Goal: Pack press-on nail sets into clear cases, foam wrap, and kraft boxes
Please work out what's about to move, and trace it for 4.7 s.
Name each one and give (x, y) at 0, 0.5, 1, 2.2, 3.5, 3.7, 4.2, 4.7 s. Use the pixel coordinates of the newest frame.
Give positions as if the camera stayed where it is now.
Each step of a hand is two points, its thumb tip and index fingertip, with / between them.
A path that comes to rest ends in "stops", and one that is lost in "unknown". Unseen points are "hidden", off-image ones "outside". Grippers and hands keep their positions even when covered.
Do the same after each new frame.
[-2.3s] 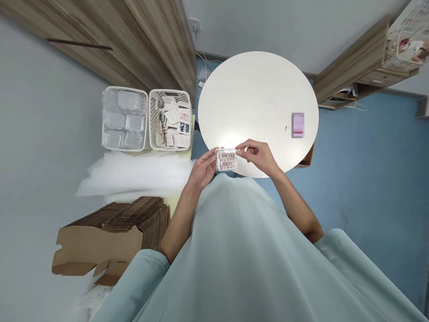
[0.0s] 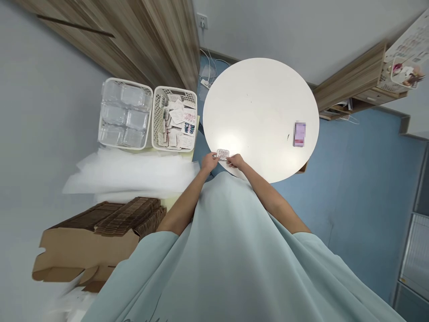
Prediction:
white foam wrap sheet: hidden hidden (131, 173) (205, 153) (263, 141) (258, 135) (253, 134) (249, 133)
left hand: (220, 157)/(217, 155) (207, 171)/(205, 164) (160, 181)/(148, 177) (211, 161)/(193, 152) (261, 146)/(254, 141) (251, 140)/(242, 134) (245, 138)/(238, 136) (242, 142)/(237, 141)
right hand: (227, 159)/(228, 161) (226, 167)/(226, 166) (184, 174)/(184, 172) (223, 154)/(223, 156) (274, 145)/(271, 147) (276, 142)/(274, 144) (269, 131)/(269, 134) (264, 129)/(265, 134)

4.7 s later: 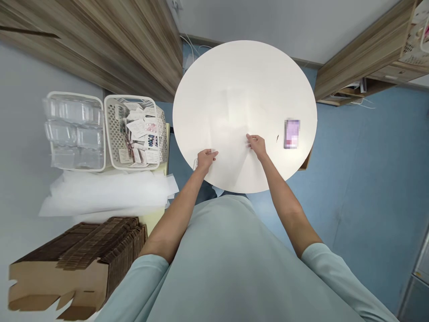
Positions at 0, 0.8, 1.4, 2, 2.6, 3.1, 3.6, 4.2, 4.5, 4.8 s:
clear plastic case of press-on nails: (196, 165) (202, 166) (213, 163) (230, 163) hidden hidden hidden hidden hidden hidden
white foam wrap sheet: (229, 139) (232, 145) (236, 147) (238, 141) (227, 131) (226, 129) (227, 129) (227, 133) stops
left hand: (219, 152)/(214, 151) (205, 156)/(205, 151) (210, 171)/(210, 156) (226, 170)/(232, 158) (225, 165)/(223, 165) (221, 165)/(220, 167) (219, 164)/(219, 165) (231, 177)/(231, 163) (229, 186)/(231, 164) (221, 174)/(231, 163)
right hand: (246, 134)/(248, 138) (251, 158)/(252, 160) (252, 167)/(256, 166) (253, 175)/(251, 177) (222, 174)/(221, 176) (232, 167)/(233, 168) (231, 163)/(233, 166) (232, 163)/(234, 167) (232, 162)/(235, 167) (238, 162)/(237, 163)

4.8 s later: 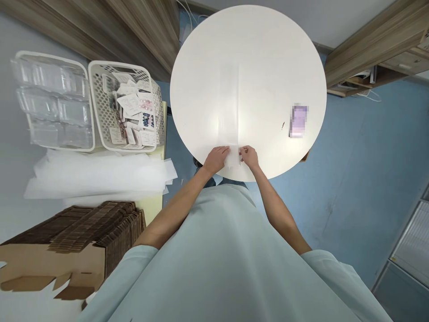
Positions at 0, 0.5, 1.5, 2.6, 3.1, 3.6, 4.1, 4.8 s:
white foam wrap sheet: (229, 116) (225, 112) (222, 106) (224, 124) (224, 121) (225, 145) (225, 137) (226, 152)
left hand: (222, 160)/(232, 149) (226, 154)/(226, 146) (223, 141)/(229, 132) (221, 149)/(219, 150) (222, 150)/(225, 138) (226, 172)/(224, 157) (222, 151)/(219, 155) (225, 172)/(225, 160)
right hand: (240, 149)/(239, 150) (237, 151)/(234, 146) (231, 140)/(225, 134) (231, 146)/(232, 142) (228, 152)/(225, 139) (229, 171)/(227, 160) (230, 147)/(232, 142) (228, 170)/(226, 159)

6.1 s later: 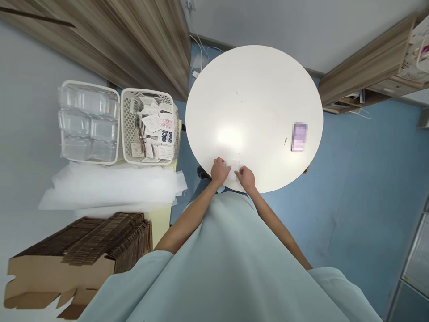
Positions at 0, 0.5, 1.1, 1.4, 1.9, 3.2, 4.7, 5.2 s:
white foam wrap sheet: (232, 170) (213, 162) stops
kraft cardboard mailer box: (59, 283) (59, 283) (59, 283) (59, 283) (59, 283) (74, 275) (238, 140) (259, 151)
left hand: (230, 167)/(225, 162) (208, 167)/(210, 164) (217, 180)/(217, 167) (209, 192)/(208, 178) (151, 221)/(146, 208) (101, 277)/(111, 263) (235, 185)/(252, 179) (254, 176)/(262, 175)
right hand: (236, 171)/(239, 173) (215, 164)/(218, 166) (225, 172)/(225, 170) (222, 176)/(220, 175) (193, 197)/(194, 194) (119, 273)/(125, 266) (282, 173)/(280, 171) (283, 171)/(281, 171)

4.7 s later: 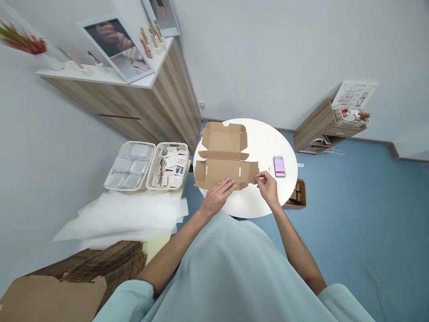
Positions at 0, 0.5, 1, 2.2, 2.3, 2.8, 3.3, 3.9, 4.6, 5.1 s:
kraft cardboard mailer box: (225, 159) (251, 177) (251, 179) stops
left hand: (225, 191)/(237, 186) (248, 199)/(255, 198) (233, 200)/(238, 194) (236, 195)/(236, 187) (236, 194)/(237, 188) (230, 193)/(228, 193) (242, 193)/(239, 190) (238, 194)/(236, 195) stops
right hand: (256, 177)/(256, 178) (271, 191)/(269, 192) (263, 182)/(263, 179) (253, 199)/(256, 182) (253, 197)/(256, 182) (253, 196)/(255, 183) (253, 197)/(255, 182) (252, 201)/(255, 181) (269, 195)/(268, 196) (257, 191)/(258, 190)

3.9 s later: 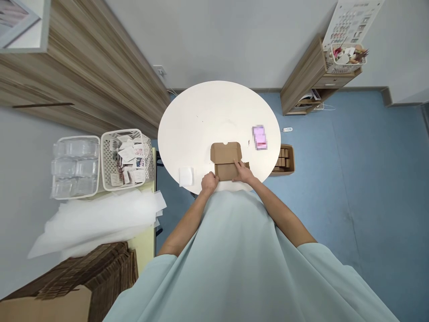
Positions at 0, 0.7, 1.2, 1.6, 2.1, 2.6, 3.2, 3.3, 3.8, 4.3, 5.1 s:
white foam wrap sheet: (186, 176) (186, 176) (186, 176) (186, 176) (186, 174) (187, 176) (207, 174) (212, 174) (225, 174) stops
left hand: (216, 176)/(215, 178) (214, 178)/(215, 178) (214, 179)/(214, 179) (214, 181)/(214, 182) (194, 178)/(192, 177) (190, 178)/(180, 176) (204, 177)/(198, 178) (210, 176)/(204, 177) (221, 177)/(219, 172) (222, 178)/(221, 172) (213, 157)/(205, 150)
right hand: (232, 181)/(233, 160) (249, 172)/(249, 172) (235, 170)/(237, 169) (239, 172)/(239, 173) (241, 171)/(243, 176) (244, 173)/(245, 178) (219, 175)/(219, 175) (218, 176)/(219, 175) (231, 173)/(234, 178) (230, 173)/(231, 175) (242, 157)/(247, 154)

